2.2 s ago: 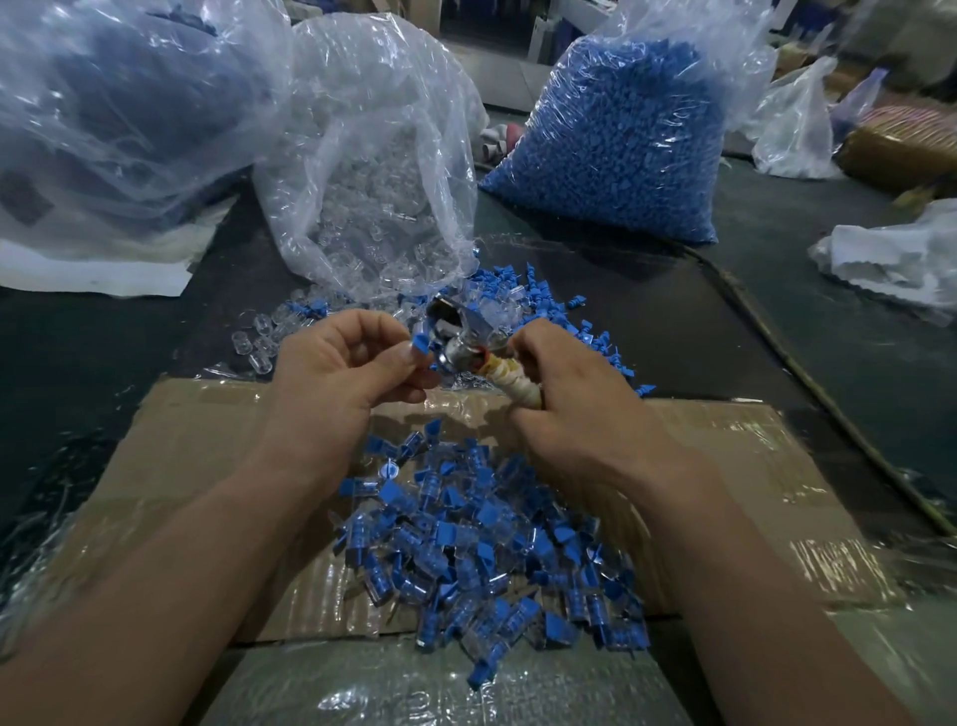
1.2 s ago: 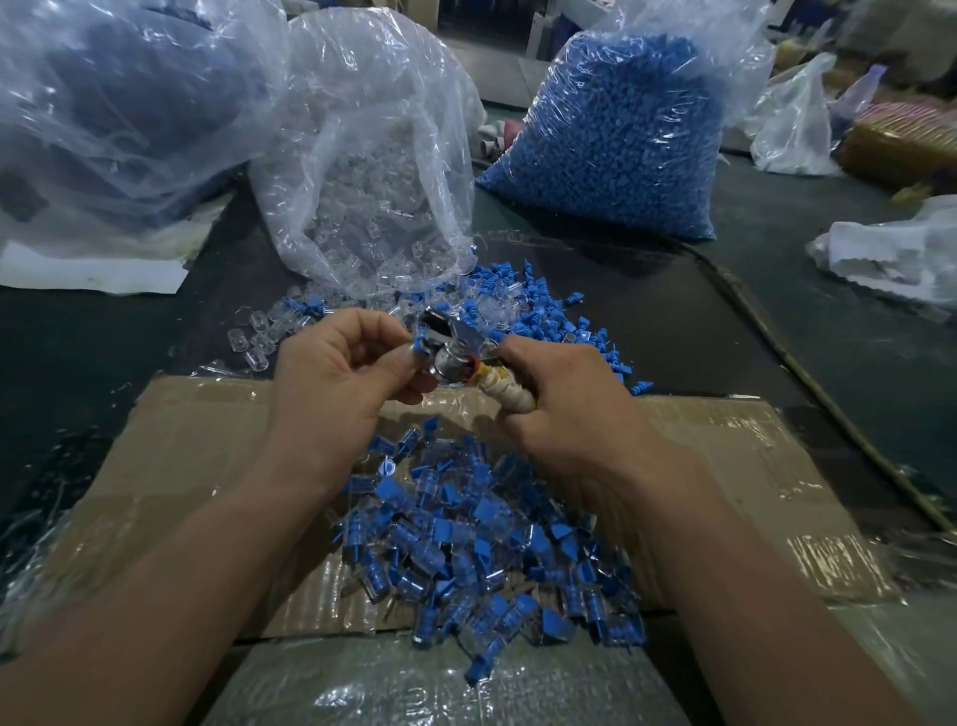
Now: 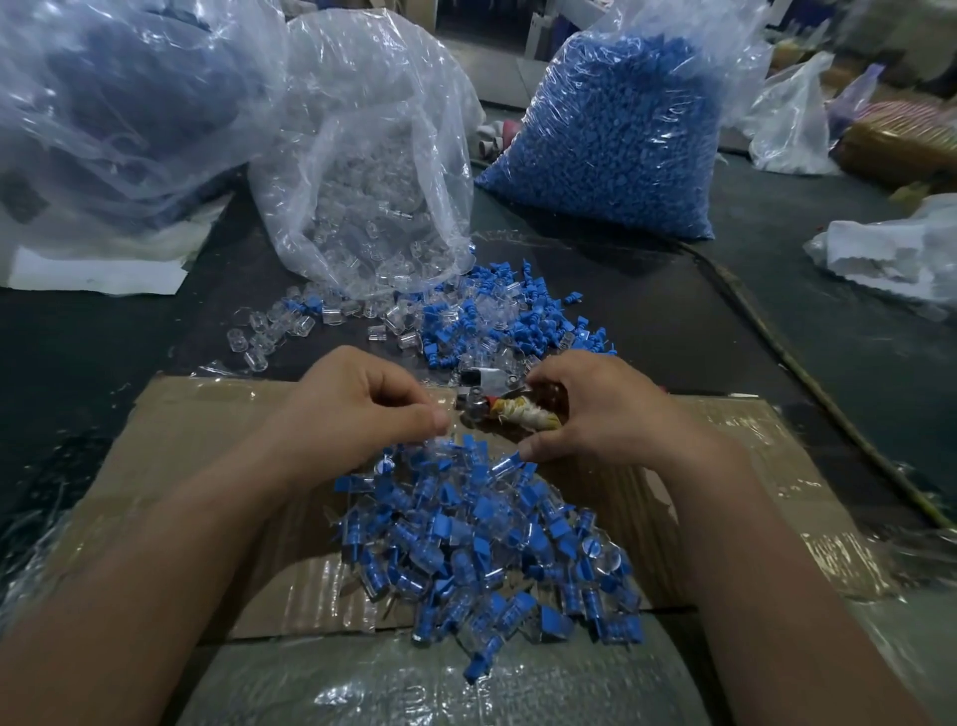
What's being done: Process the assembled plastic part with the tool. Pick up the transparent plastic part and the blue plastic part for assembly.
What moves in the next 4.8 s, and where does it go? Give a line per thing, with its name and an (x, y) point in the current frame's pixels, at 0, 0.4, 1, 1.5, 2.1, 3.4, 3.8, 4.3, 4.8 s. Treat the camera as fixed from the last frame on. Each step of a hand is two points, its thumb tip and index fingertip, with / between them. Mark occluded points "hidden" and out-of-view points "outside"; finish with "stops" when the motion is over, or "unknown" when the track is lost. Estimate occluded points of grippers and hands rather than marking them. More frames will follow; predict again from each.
small transparent plastic part: hidden hidden hidden (402, 362) (417, 352) (430, 355) (434, 360) (446, 374) (444, 372)
small blue plastic part: hidden hidden hidden hidden hidden (526, 321) (466, 357) (453, 366) (453, 367)
left hand: (459, 418)/(455, 423) (423, 358)/(422, 345) (425, 340)/(430, 345) (407, 363)/(406, 358) (417, 354)/(428, 313) (425, 364)/(427, 349) (428, 364)/(426, 353) (445, 376)/(455, 360) (443, 376)/(453, 357)
right hand: (502, 450)/(513, 374) (507, 438)/(519, 382) (506, 432)/(521, 385) (518, 389)/(531, 389) (522, 346)/(517, 317) (523, 323)/(519, 315) (462, 372)/(457, 346) (453, 381)/(440, 355) (444, 386)/(444, 361)

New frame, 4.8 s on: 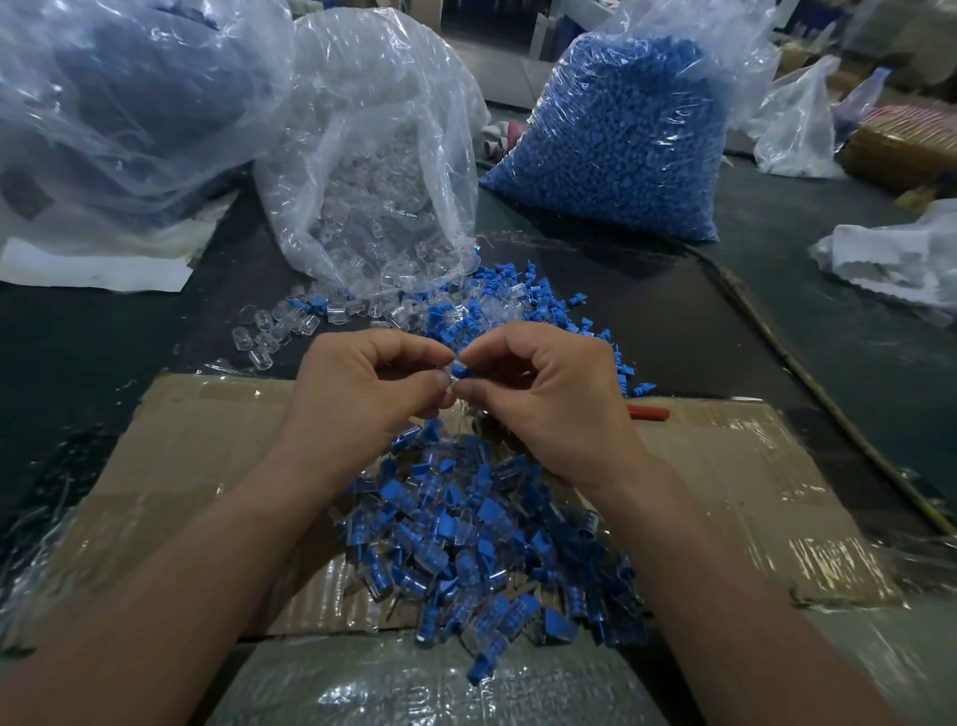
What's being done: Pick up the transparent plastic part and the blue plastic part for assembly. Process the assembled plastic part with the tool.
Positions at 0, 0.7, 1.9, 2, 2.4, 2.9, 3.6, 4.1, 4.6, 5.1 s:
metal pliers with taped handle: (523, 419) (523, 419) (523, 419) (523, 419) (523, 419) (529, 408) (513, 333) (487, 359) stops
small transparent plastic part: (450, 373) (450, 370) (451, 383) (451, 383) (439, 368) (434, 363) (435, 346) (432, 335) stops
small blue plastic part: (459, 368) (456, 368) (459, 383) (458, 383) (447, 366) (440, 361) (428, 343) (421, 338) stops
left hand: (449, 376)/(459, 358) (453, 381)/(458, 363) (457, 390)/(457, 387) (455, 387)/(455, 381) (439, 375)/(437, 367) (436, 372)/(433, 361) (423, 350)/(424, 344) (421, 342)/(421, 335) (418, 348)/(420, 344) (413, 346)/(416, 340)
right hand: (450, 387)/(450, 361) (447, 384)/(447, 347) (455, 390)/(446, 356) (452, 392)/(446, 357) (549, 424)/(550, 379) (549, 445)/(545, 408) (500, 361)/(519, 348) (479, 391)/(495, 363) (480, 394)/(511, 394) (476, 392)/(495, 383)

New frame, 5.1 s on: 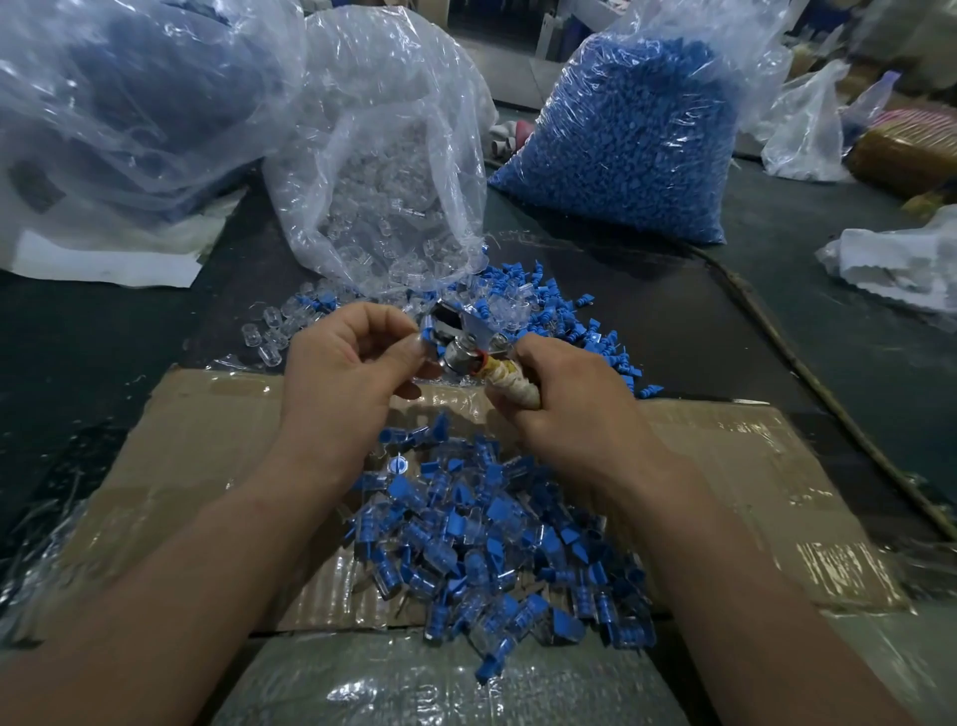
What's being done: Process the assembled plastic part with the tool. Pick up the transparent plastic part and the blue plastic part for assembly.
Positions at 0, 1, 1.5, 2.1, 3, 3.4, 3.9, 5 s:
metal pliers with taped handle: (493, 365) (532, 419) stops
small transparent plastic part: hidden hidden hidden hidden (417, 351) (426, 342) (430, 334) (453, 357)
small blue plastic part: hidden hidden hidden hidden hidden (544, 360) (552, 339) (462, 350)
left hand: (424, 345)/(427, 339) (413, 367)/(415, 375) (411, 345)/(383, 263) (418, 365)/(422, 321) (411, 339)/(422, 310) (425, 352)/(428, 326) (426, 340)/(433, 314) (461, 359)/(474, 326)
right hand: (485, 391)/(505, 383) (532, 461)/(530, 387) (522, 421)/(529, 391) (521, 419)/(531, 392) (547, 347)/(543, 324) (545, 369)/(531, 348) (549, 338)/(542, 333) (447, 356)/(459, 362)

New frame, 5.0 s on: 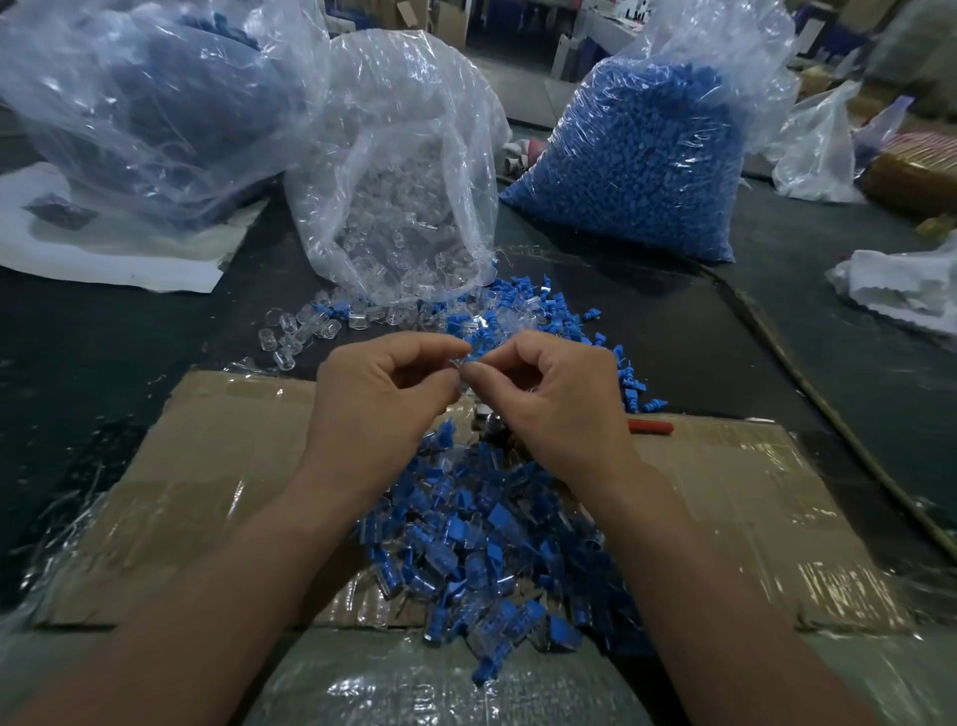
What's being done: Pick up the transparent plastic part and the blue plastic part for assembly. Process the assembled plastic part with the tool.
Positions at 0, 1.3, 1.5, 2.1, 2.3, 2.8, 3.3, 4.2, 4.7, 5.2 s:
metal pliers with taped handle: (520, 430) (520, 430) (520, 430) (533, 428) (532, 417) (533, 347) (502, 365) (496, 372) (521, 393) (530, 427)
small transparent plastic part: (459, 367) (470, 392) (467, 386) (452, 371) (445, 368) (448, 359) (446, 340) (440, 340) (450, 362) (474, 454)
small blue plastic part: (468, 361) (477, 392) (476, 385) (458, 367) (453, 364) (448, 353) (436, 342) (430, 341) (451, 358) (482, 450)
left hand: (467, 369)/(479, 338) (473, 403)/(475, 390) (470, 396)/(470, 384) (447, 381)/(449, 368) (445, 379)/(445, 365) (438, 365)/(440, 355) (429, 348)/(433, 339) (424, 349)/(430, 343) (435, 360)/(446, 351) (479, 451)/(492, 446)
right hand: (453, 366)/(464, 372) (469, 404)/(465, 353) (466, 405)/(462, 350) (550, 488)/(541, 405) (558, 452)/(548, 423) (534, 381)/(546, 368) (499, 400)/(516, 375) (493, 402)/(506, 389) (522, 425)/(521, 391) (532, 476)/(524, 394)

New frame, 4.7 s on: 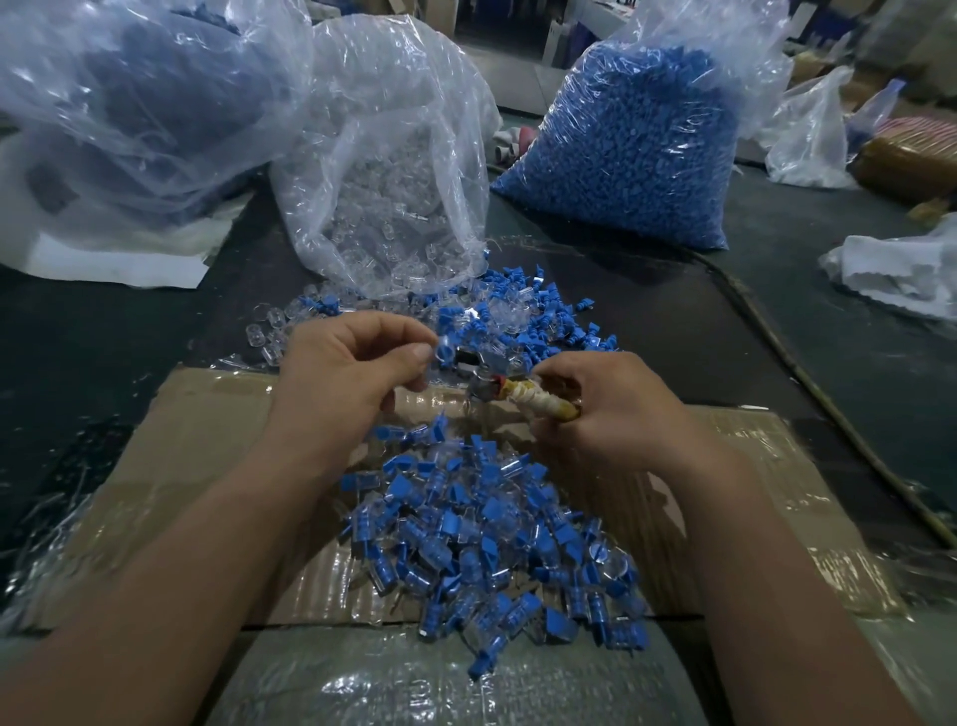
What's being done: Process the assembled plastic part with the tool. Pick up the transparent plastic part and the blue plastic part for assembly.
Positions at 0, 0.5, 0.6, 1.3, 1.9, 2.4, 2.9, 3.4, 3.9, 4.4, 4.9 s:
metal pliers with taped handle: (516, 386) (526, 420) stops
small transparent plastic part: (443, 356) (469, 450) (473, 448) hidden hidden hidden hidden hidden hidden hidden hidden
small blue plastic part: (444, 352) (476, 445) (477, 444) hidden hidden hidden hidden hidden hidden hidden hidden
small transparent plastic part: hidden hidden hidden hidden (408, 356) (435, 358) (438, 354) (455, 362) (455, 365) stops
small blue plastic part: hidden hidden hidden hidden hidden hidden (545, 339) (493, 343) (465, 361) stops
left hand: (427, 354)/(438, 345) (473, 446)/(487, 440) (481, 440)/(485, 450) (416, 356)/(427, 340) (395, 352)/(427, 353) (437, 370)/(444, 346) (435, 354)/(435, 350) (453, 367)/(453, 352) (458, 369)/(458, 357) (468, 378)/(466, 362) (467, 378)/(464, 362)
right hand: (518, 418)/(516, 383) (528, 469)/(519, 387) (525, 452)/(521, 390) (554, 366)/(555, 368) (552, 361)/(537, 338) (541, 368)/(536, 361) (544, 346)/(527, 329) (487, 350)/(487, 340) (471, 356)/(468, 353) (462, 369)/(475, 369) (454, 378)/(466, 340)

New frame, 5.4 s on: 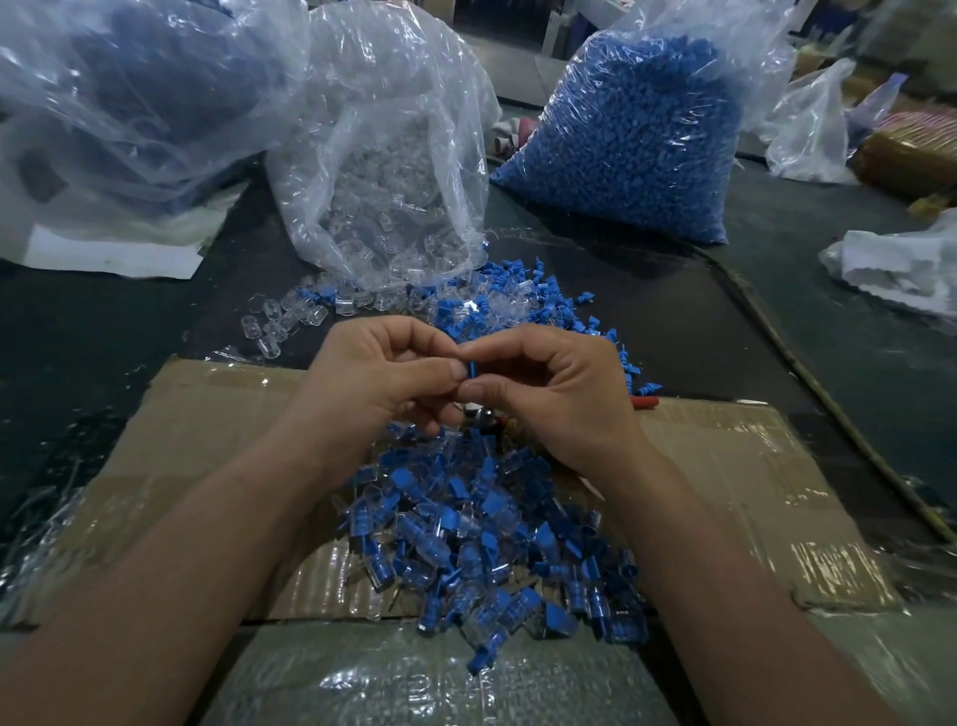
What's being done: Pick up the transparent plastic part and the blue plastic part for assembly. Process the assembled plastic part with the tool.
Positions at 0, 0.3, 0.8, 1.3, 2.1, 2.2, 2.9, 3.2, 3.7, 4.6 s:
metal pliers with taped handle: (517, 421) (517, 421) (517, 421) (517, 421) (530, 396) (531, 395) (508, 347) (504, 347) stops
small transparent plastic part: (464, 368) (467, 368) (465, 378) (453, 364) (445, 356) (446, 353) (447, 330) (446, 327) stops
small blue plastic part: (471, 368) (476, 368) (472, 378) (461, 361) (450, 351) (448, 348) (438, 327) (435, 326) stops
left hand: (467, 378)/(459, 364) (463, 382)/(466, 367) (469, 387)/(464, 374) (454, 367)/(451, 361) (439, 359)/(440, 353) (437, 357)/(439, 349) (432, 332)/(433, 323) (430, 331)/(432, 321) (430, 335)/(435, 324) (419, 332)/(423, 323)
right hand: (457, 389)/(453, 333) (463, 383)/(463, 325) (466, 383)/(462, 348) (555, 410)/(562, 379) (564, 415)/(542, 393) (568, 411)/(543, 394) (507, 382)/(522, 350) (503, 385)/(515, 352) (495, 386)/(513, 372) (498, 386)/(500, 365)

